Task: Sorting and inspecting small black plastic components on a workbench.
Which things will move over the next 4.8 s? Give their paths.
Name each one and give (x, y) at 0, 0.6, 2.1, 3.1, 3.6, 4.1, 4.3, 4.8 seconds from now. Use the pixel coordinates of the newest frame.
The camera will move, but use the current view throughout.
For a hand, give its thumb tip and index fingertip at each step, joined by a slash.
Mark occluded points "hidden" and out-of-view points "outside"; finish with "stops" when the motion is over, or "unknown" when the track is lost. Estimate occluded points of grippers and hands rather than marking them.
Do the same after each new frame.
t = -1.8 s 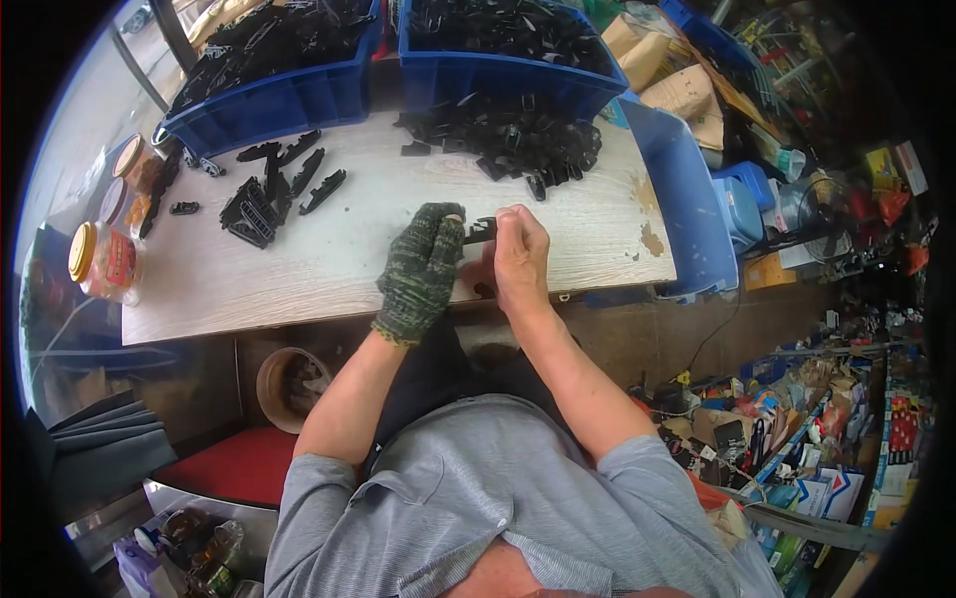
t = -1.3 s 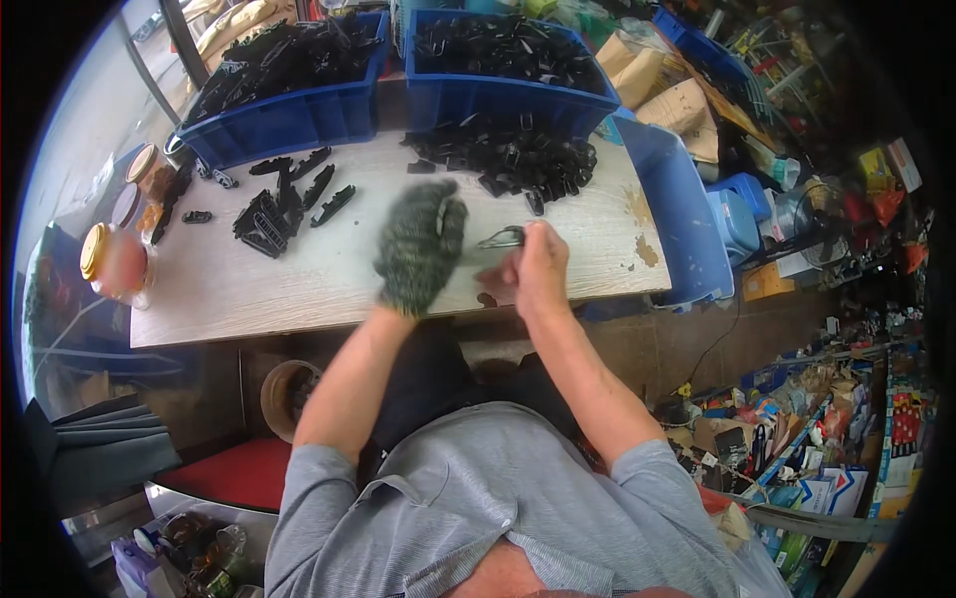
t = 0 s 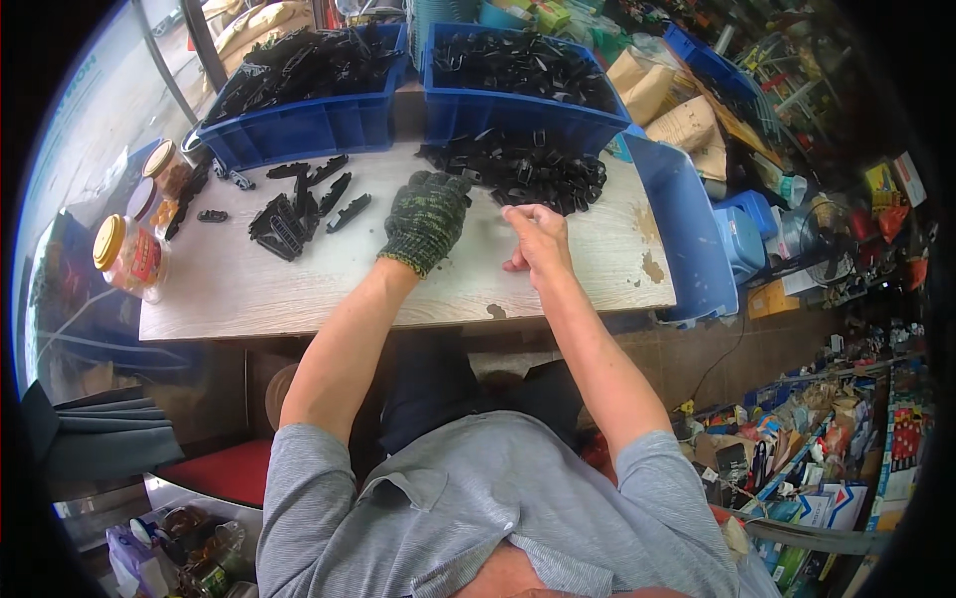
long black plastic part: (350, 212) (350, 212) (374, 219) (510, 246) (514, 242) (534, 233) (632, 206) hidden
small black plastic clip: hidden hidden (509, 235) (513, 236) (523, 235) (549, 229) (644, 207) hidden
long black plastic part: (335, 193) (335, 193) (335, 193) (335, 193) (335, 193) (335, 193) (342, 191) (361, 187)
left hand: (458, 203)/(462, 185) (496, 225)/(500, 191) (368, 222)/(360, 204) (495, 244)/(494, 230) (493, 238)/(491, 218) (409, 195)/(386, 178) (367, 189)/(346, 175) (371, 193)/(357, 177)
right hand: (506, 207)/(508, 216) (510, 206)/(501, 226) (520, 221)/(513, 238) (529, 225)/(518, 239) (531, 226)/(528, 249) (559, 219)/(549, 239) (658, 207)/(642, 216) (546, 214)/(558, 223)

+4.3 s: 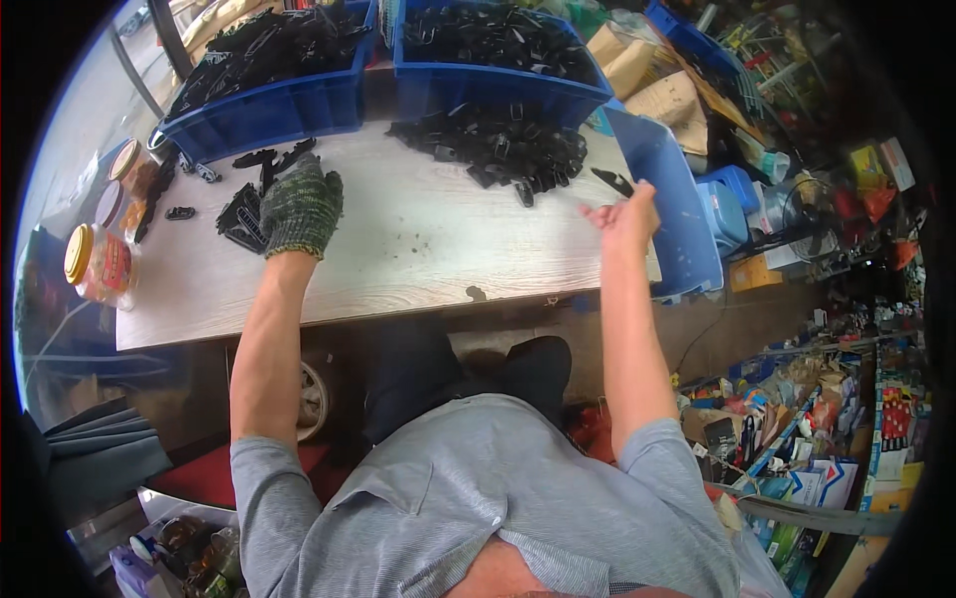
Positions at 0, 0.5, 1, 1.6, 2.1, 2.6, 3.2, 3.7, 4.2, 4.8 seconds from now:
long black plastic part: (307, 178) (327, 173) (347, 168) (341, 181) (341, 181) (361, 176) (480, 237) (504, 232) hidden hidden
small black plastic clip: (524, 194) (520, 187) (529, 197) hidden hidden (485, 226) (493, 226) (516, 227) hidden hidden
left hand: (334, 175)/(313, 161) (339, 178)/(324, 163) (348, 180)/(343, 164) (470, 227)/(468, 205) (456, 210)/(452, 204) (355, 194)/(343, 175) (472, 240)/(472, 215) (488, 246)/(475, 210) (489, 249)/(482, 222) (487, 246)/(481, 221)
right hand: (639, 182)/(623, 192) (522, 191)/(535, 200) (531, 199)/(533, 213) (481, 218)/(481, 241) (471, 214)/(465, 232) (502, 211)/(487, 233) (508, 216)/(501, 241) (524, 212)/(519, 232) (547, 173)/(548, 175) (520, 172)/(522, 172)

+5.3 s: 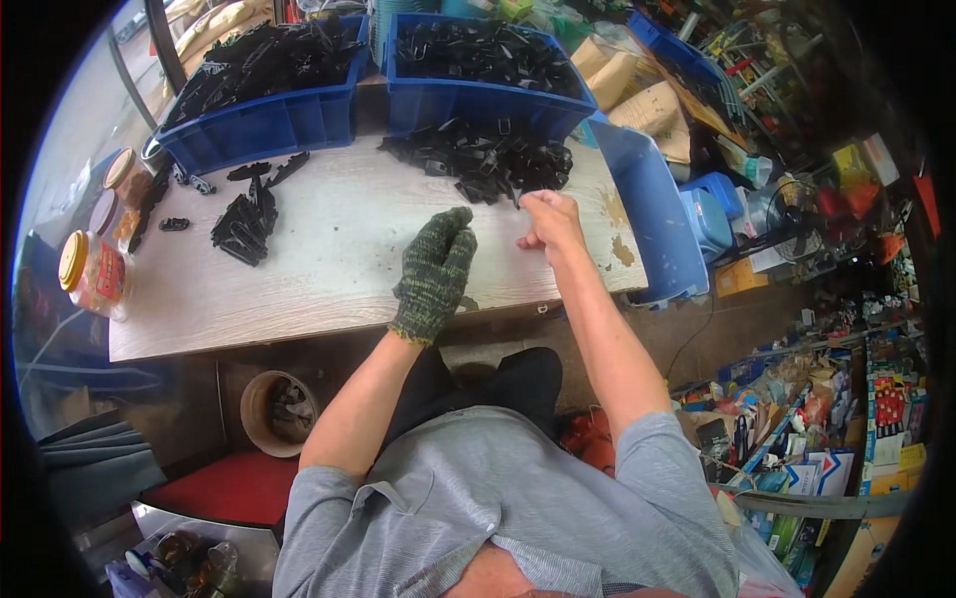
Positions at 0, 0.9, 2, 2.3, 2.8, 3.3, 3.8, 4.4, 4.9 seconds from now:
left hand: (471, 240)/(465, 217) (469, 212)/(473, 214) (409, 248)/(406, 225) (408, 251)/(406, 229) (479, 216)/(477, 190) (463, 211)/(462, 191) (472, 212)/(471, 191) (475, 204)/(472, 189) (475, 210)/(474, 206)
right hand: (522, 195)/(520, 201) (491, 221)/(480, 227) (497, 200)/(507, 202) (481, 188)/(494, 193) (497, 191)/(502, 199) (497, 191)/(498, 199) (480, 201)/(478, 203) (488, 197)/(486, 204) (480, 203)/(478, 216)

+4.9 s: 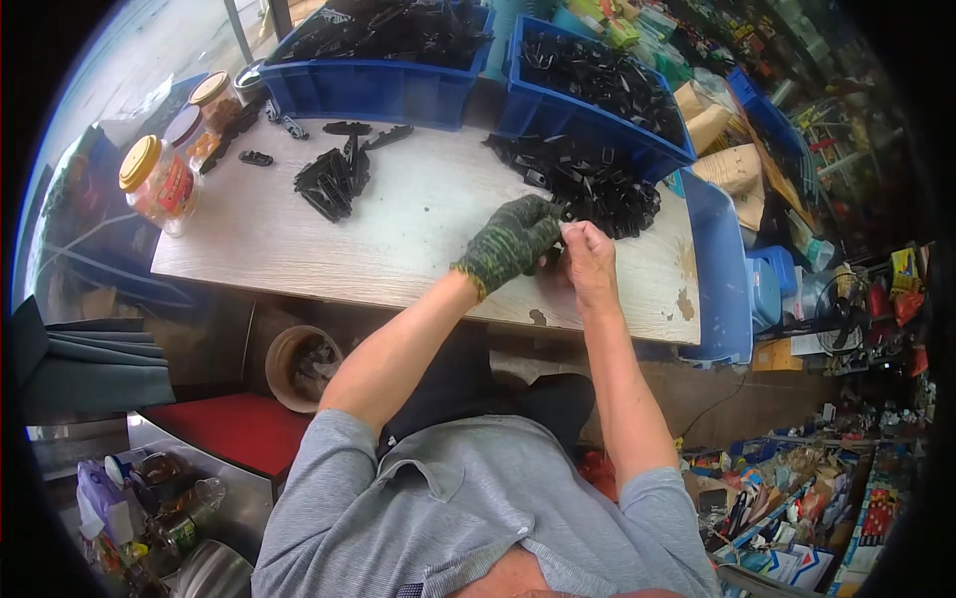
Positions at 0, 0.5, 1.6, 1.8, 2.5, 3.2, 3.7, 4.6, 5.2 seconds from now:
long black plastic part: (388, 136) (401, 130) (572, 252) (571, 250) (646, 235) hidden hidden hidden hidden
small black plastic clip: hidden (573, 234) (580, 240) (577, 242) (657, 237) hidden hidden hidden hidden
small black plastic clip: hidden (548, 253) hidden hidden hidden hidden (569, 261) (574, 262) (580, 264)
left hand: (562, 227)/(560, 223) (395, 138)/(390, 123) (551, 252)/(554, 237) (550, 247)/(549, 230) (549, 253)/(559, 239) (566, 254)/(568, 234) (535, 258)/(531, 227) (457, 195)/(463, 177) (458, 187)/(463, 173)
right hand: (567, 222)/(561, 233) (586, 223)/(574, 239) (599, 230)/(581, 244) (591, 233)/(575, 240) (667, 234)/(653, 248) (574, 244)/(566, 249) (582, 246)/(570, 265) (588, 253)/(575, 270) (595, 255)/(578, 270)

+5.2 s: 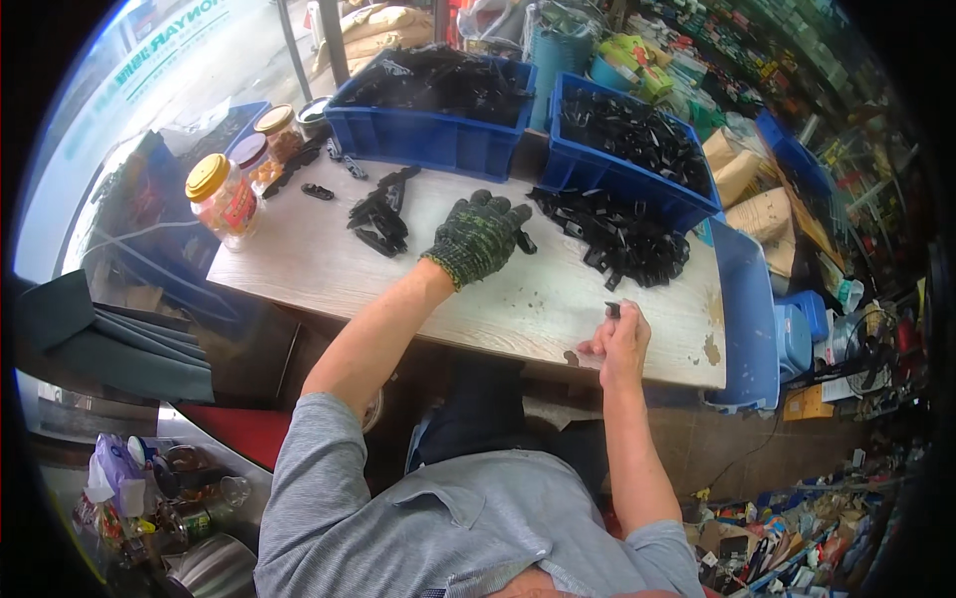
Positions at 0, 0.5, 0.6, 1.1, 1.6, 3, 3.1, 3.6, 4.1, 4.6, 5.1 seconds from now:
small black plastic clip: (612, 309) (615, 305) (615, 307) (668, 301) (712, 295) hidden hidden hidden hidden hidden hidden
long black plastic part: (524, 241) (591, 311) (605, 315) (658, 304) (700, 294) hidden hidden hidden hidden hidden hidden
long black plastic part: hidden hidden hidden hidden hidden hidden hidden hidden (417, 245) (588, 322) (599, 315)
small black plastic clip: hidden hidden hidden hidden hidden hidden hidden (585, 302) (590, 305) (603, 305) (648, 303)
left hand: (504, 235)/(509, 221) (579, 307)/(581, 295) (588, 310)/(591, 301) (599, 305)/(604, 286) (590, 313)/(590, 294) (599, 304)/(590, 302) (597, 306)/(587, 304) (377, 237)/(374, 222) (400, 257)/(394, 246) (560, 320)/(563, 306) (586, 309)/(586, 283)
right hand: (627, 301)/(610, 315) (630, 299)/(611, 310) (632, 300)/(612, 311) (622, 305)/(610, 322) (728, 295)/(715, 294) (605, 285)/(601, 300) (602, 287)/(600, 302) (595, 289)/(586, 307) (601, 292)/(589, 304) (617, 296)/(599, 306) (614, 302)/(605, 323)

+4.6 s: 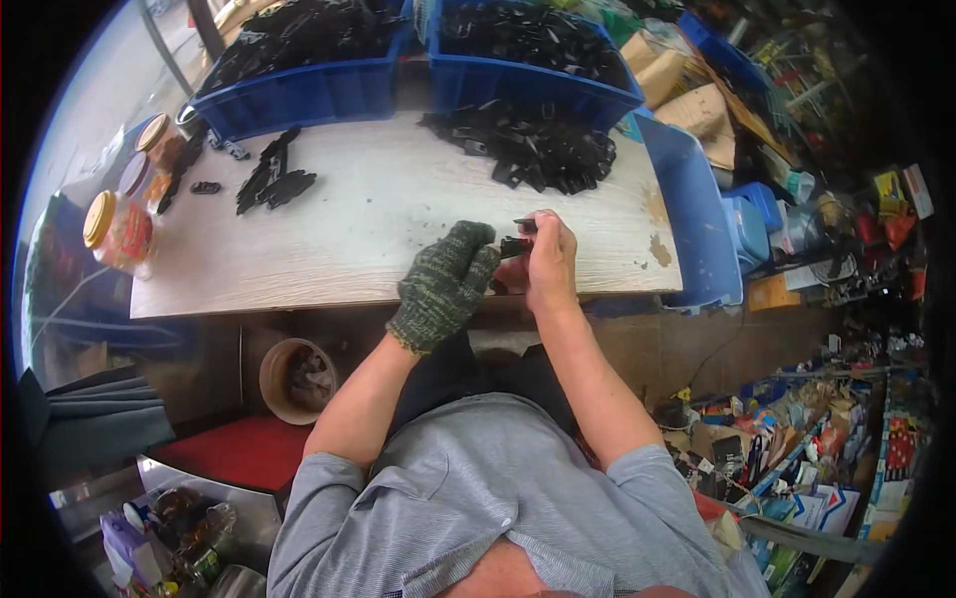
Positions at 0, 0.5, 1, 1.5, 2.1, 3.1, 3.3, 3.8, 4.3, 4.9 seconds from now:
long black plastic part: (512, 247) (523, 237) (526, 233) (651, 197) hidden hidden hidden hidden hidden hidden
small black plastic clip: (526, 224) (579, 213) (624, 206) (661, 200) hidden hidden hidden hidden hidden hidden
long black plastic part: hidden hidden hidden hidden (342, 181) (392, 184) (392, 184) (407, 186) (489, 232) (587, 208)
small black plastic clip: hidden hidden hidden hidden hidden hidden hidden (511, 220) (519, 212) (603, 200)
left hand: (480, 251)/(480, 235) (506, 233)/(501, 205) (517, 235)/(514, 205) (307, 193)/(306, 171) (336, 190)/(329, 175) (489, 212)/(488, 195) (483, 205)/(483, 192) (389, 193)/(392, 172) (468, 232)/(468, 220) (512, 226)/(506, 200)
right hand: (541, 212)/(522, 227) (538, 219)/(533, 244) (542, 219)/(540, 246) (663, 198)/(648, 211) (545, 172)/(551, 176) (506, 206)/(506, 221) (498, 207)/(497, 224) (521, 203)/(509, 227) (532, 201)/(516, 225) (532, 213)/(531, 243)

